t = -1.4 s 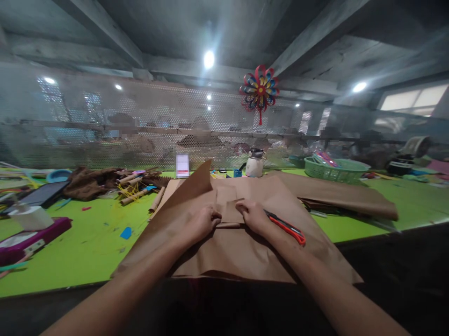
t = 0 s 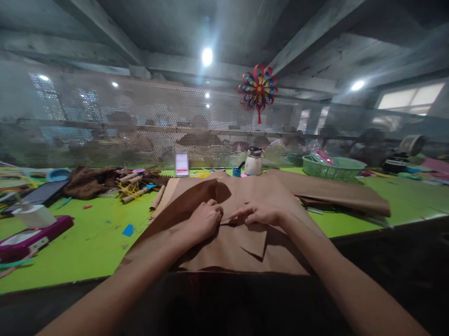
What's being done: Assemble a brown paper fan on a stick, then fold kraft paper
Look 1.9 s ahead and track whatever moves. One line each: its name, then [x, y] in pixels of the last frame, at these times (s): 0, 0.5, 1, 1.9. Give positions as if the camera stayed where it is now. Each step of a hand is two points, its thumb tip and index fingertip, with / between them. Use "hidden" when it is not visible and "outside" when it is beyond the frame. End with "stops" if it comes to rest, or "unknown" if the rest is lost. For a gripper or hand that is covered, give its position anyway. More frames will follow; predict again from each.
right hand: [250, 227]/[229, 222] [253, 236]/[226, 223] [259, 240]/[229, 225] [262, 236]/[235, 221]

